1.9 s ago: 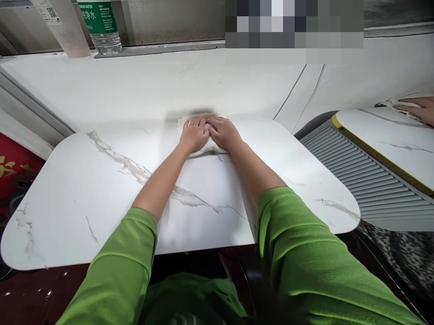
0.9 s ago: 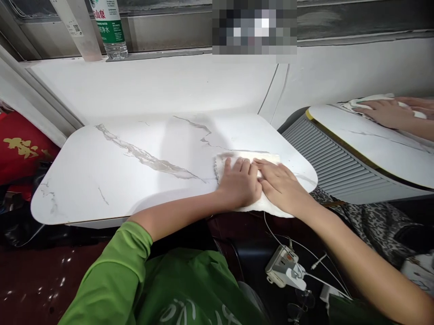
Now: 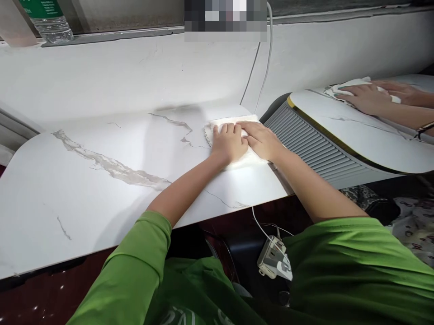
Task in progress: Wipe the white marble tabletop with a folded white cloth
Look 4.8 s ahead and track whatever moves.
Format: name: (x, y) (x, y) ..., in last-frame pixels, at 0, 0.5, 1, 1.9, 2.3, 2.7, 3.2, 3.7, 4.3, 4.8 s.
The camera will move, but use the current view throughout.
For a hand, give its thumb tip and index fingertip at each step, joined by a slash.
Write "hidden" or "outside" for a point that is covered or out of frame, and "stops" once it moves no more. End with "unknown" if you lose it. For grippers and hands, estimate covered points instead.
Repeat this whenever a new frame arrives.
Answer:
folded white cloth: (237, 142) (221, 122) (218, 120) (206, 185) (204, 160) (197, 131) (194, 125) (192, 120) (188, 137) (186, 182)
left hand: (239, 138)/(239, 129) (222, 118)/(225, 111) (218, 115)/(221, 110) (208, 183)/(207, 168) (207, 156)/(207, 145) (197, 126)/(199, 118) (194, 117)/(196, 111) (193, 112)/(197, 106) (188, 132)/(190, 123) (187, 175)/(190, 159)
right hand: (245, 137)/(234, 127) (229, 117)/(221, 109) (224, 113)/(218, 108) (212, 182)/(203, 169) (212, 156)/(203, 147) (202, 126)/(194, 123) (198, 117)/(191, 115) (193, 109)/(191, 110) (192, 130)/(185, 124) (192, 176)/(183, 160)

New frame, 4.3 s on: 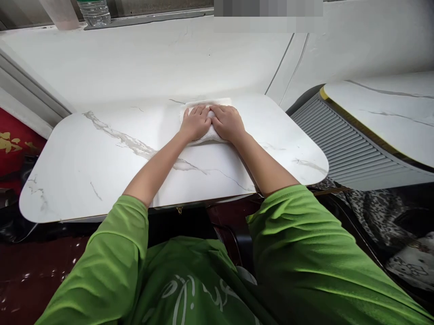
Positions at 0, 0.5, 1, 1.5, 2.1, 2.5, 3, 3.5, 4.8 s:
folded white cloth: (207, 122) (202, 163) (199, 157) (188, 125) (187, 110) (186, 113) (181, 132) (174, 175) (159, 120)
left hand: (208, 117)/(210, 109) (205, 155)/(208, 142) (201, 151)/(202, 139) (188, 119)/(192, 111) (185, 102)/(189, 97) (184, 105)/(188, 99) (179, 127)/(182, 118) (173, 171)/(176, 156) (155, 113)/(163, 107)
right hand: (213, 115)/(206, 110) (210, 157)/(202, 142) (204, 151)/(196, 139) (192, 116)/(186, 112) (187, 96)/(185, 99) (189, 100)/(186, 100) (185, 125)/(181, 118) (180, 170)/(177, 154) (161, 110)/(157, 108)

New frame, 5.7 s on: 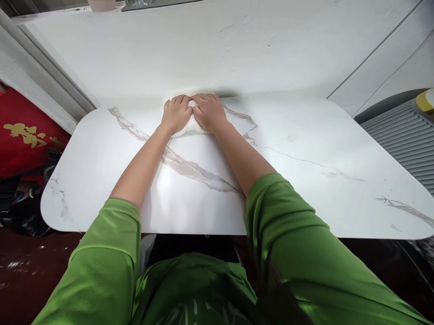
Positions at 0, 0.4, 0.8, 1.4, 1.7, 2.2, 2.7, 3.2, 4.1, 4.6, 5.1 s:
folded white cloth: (190, 114) (188, 128) (186, 159) (184, 176) (181, 166) (174, 142) (173, 124) (175, 115) (175, 115) (174, 130) (177, 150)
left hand: (187, 108)/(194, 100) (186, 123)/(192, 115) (185, 154)/(191, 142) (183, 172)/(189, 157) (180, 161)/(186, 150) (172, 138)/(181, 128) (173, 118)/(180, 109) (173, 109)/(180, 102) (174, 110)/(180, 101) (173, 126)/(178, 118) (175, 146)/(180, 134)
right hand: (191, 101)/(187, 101) (195, 120)/(189, 115) (195, 153)/(187, 140) (194, 171)/(184, 158) (190, 159)/(181, 149) (180, 134)/(172, 129) (175, 111)/(172, 113) (173, 99)/(172, 104) (174, 104)/(172, 104) (182, 124)/(172, 120) (186, 143)/(177, 134)

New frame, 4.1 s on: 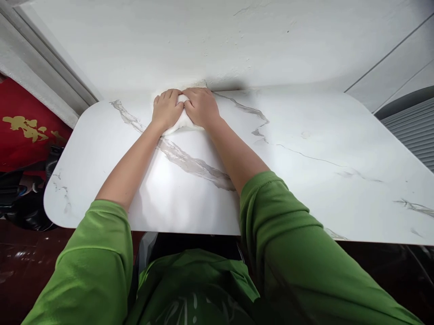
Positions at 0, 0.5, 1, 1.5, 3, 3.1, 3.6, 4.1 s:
folded white cloth: (180, 108) (179, 125) (183, 146) (183, 152) (174, 195) (171, 192) (161, 177) (158, 168)
left hand: (179, 103)/(186, 94) (179, 121)/(184, 111) (181, 141)/(186, 129) (181, 147)/(187, 135) (173, 189)/(179, 177) (170, 187)/(176, 175) (158, 173)/(165, 162) (155, 163)/(162, 156)
right hand: (181, 97)/(178, 97) (189, 119)/(178, 113) (193, 139)/(183, 129) (194, 145)/(183, 135) (183, 191)/(174, 173) (181, 188)/(170, 173) (171, 170)/(159, 162) (167, 161)/(156, 155)

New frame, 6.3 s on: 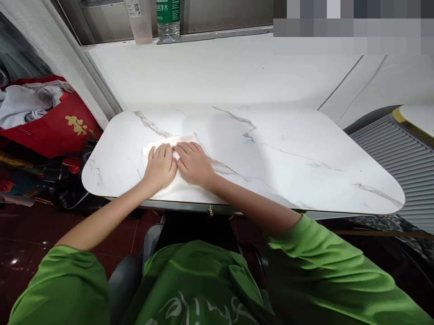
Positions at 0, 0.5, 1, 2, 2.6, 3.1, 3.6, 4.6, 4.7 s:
folded white cloth: (172, 165) (166, 184) (143, 180) (130, 152) (133, 137) (134, 129) (134, 124) (135, 117) (135, 117)
left hand: (172, 159)/(174, 152) (165, 178)/(169, 171) (143, 175)/(146, 167) (131, 148)/(132, 143) (133, 132)/(135, 128) (134, 123)/(136, 120) (137, 116)/(137, 115) (134, 112)/(137, 108) (135, 111)/(137, 108)
right hand: (180, 157)/(172, 151) (169, 180)/(165, 165) (141, 176)/(144, 162) (130, 148)/(133, 142) (134, 131)/(135, 129) (136, 123)/(136, 122) (133, 115)/(136, 117) (131, 102)/(135, 111) (134, 105)/(136, 110)

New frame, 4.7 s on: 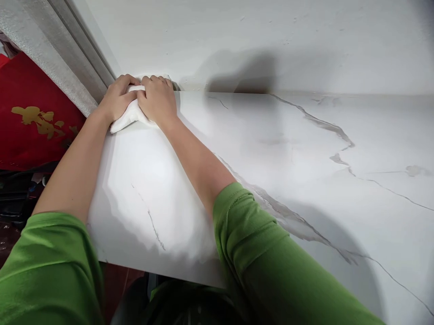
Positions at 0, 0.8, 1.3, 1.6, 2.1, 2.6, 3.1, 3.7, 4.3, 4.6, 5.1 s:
folded white cloth: (139, 103) (149, 132) (188, 245) (185, 205) (190, 117) (198, 121) (246, 225) (256, 178) (251, 113) (253, 112) (285, 167)
left hand: (139, 94)/(142, 87) (151, 123)/(155, 113) (193, 243)/(194, 205) (191, 203)/(192, 174) (193, 108)/(197, 98) (200, 113)/(204, 102) (266, 224)/(263, 191) (268, 172)/(268, 152) (263, 102)/(263, 97) (262, 102)/(265, 93) (305, 166)/(301, 143)
right hand: (138, 83)/(141, 91) (149, 123)/(148, 116) (197, 245)/(190, 203) (196, 206)/(187, 174) (200, 107)/(191, 101) (208, 110)/(198, 104) (276, 228)/(253, 191) (278, 172)/(255, 154) (268, 102)/(251, 94) (269, 100)/(255, 92) (312, 164)/(290, 140)

